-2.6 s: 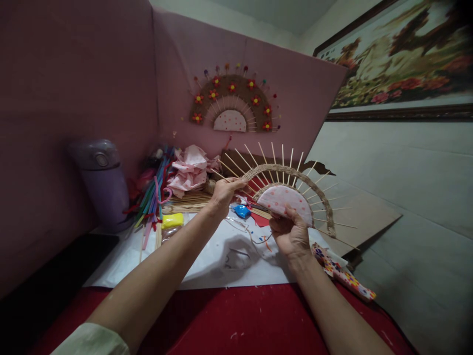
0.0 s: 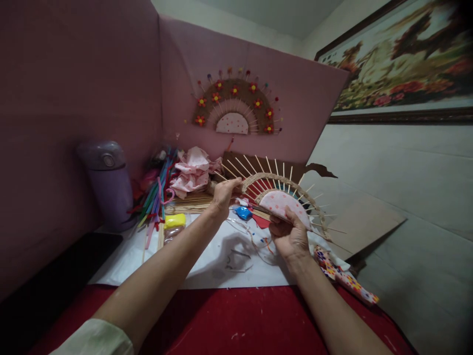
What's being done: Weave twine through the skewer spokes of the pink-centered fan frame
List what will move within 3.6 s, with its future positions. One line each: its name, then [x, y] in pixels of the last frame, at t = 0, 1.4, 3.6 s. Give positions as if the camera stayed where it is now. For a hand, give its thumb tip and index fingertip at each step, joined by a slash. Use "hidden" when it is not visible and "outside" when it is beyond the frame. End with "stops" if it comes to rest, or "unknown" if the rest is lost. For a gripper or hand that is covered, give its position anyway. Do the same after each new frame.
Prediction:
left hand: [243, 180]/[242, 185] [247, 184]/[246, 187] [226, 180]/[217, 180]

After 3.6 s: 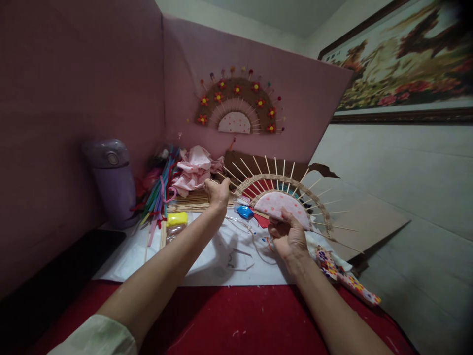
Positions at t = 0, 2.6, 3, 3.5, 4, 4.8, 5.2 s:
left hand: [228, 179]/[219, 179] [223, 170]/[222, 183] [243, 178]/[243, 192] [246, 182]/[244, 191] [244, 179]/[239, 188] [245, 185]/[243, 191] [244, 185]/[243, 191]

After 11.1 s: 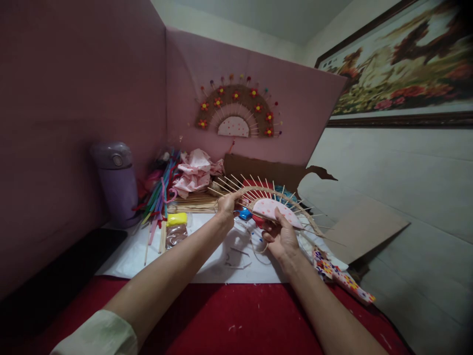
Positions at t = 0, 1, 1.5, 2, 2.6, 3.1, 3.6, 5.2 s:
pink-centered skewer fan frame: [276, 206] [277, 206] [253, 224] [244, 226] [233, 228] [228, 225] [225, 224] [220, 215]
jute twine strand: [252, 239] [252, 239] [257, 237] [262, 235] [276, 228] [279, 224] [282, 222] [270, 219]
left hand: [244, 193]/[244, 198] [257, 200]/[257, 200] [238, 185]/[236, 196] unknown

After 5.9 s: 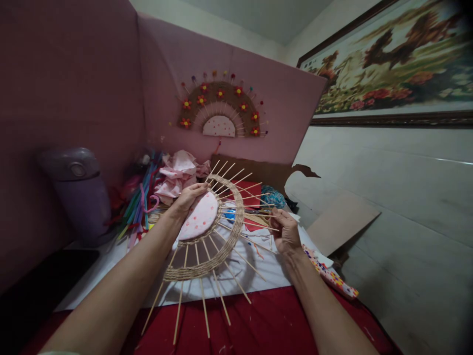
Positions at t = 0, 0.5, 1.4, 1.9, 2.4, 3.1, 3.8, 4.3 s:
pink-centered skewer fan frame: [205, 221] [211, 222] [206, 220] [204, 219] [205, 218] [208, 214] [207, 214] [207, 210]
jute twine strand: [262, 223] [250, 237] [253, 231] [263, 225] [265, 222] [245, 229] [243, 232] [254, 228]
left hand: [212, 189]/[208, 189] [213, 188]/[210, 187] [207, 187]/[205, 185] [207, 186]/[204, 187] [205, 185]/[203, 185] [202, 184]/[201, 185] [199, 183]/[199, 185] [194, 180]/[200, 182]
right hand: [271, 209]/[276, 219] [246, 226]/[251, 232] [257, 219]/[261, 226] [276, 208]/[275, 219] [279, 210]/[278, 219] [247, 224]/[250, 230] [242, 229]/[243, 236] [273, 212]/[264, 225]

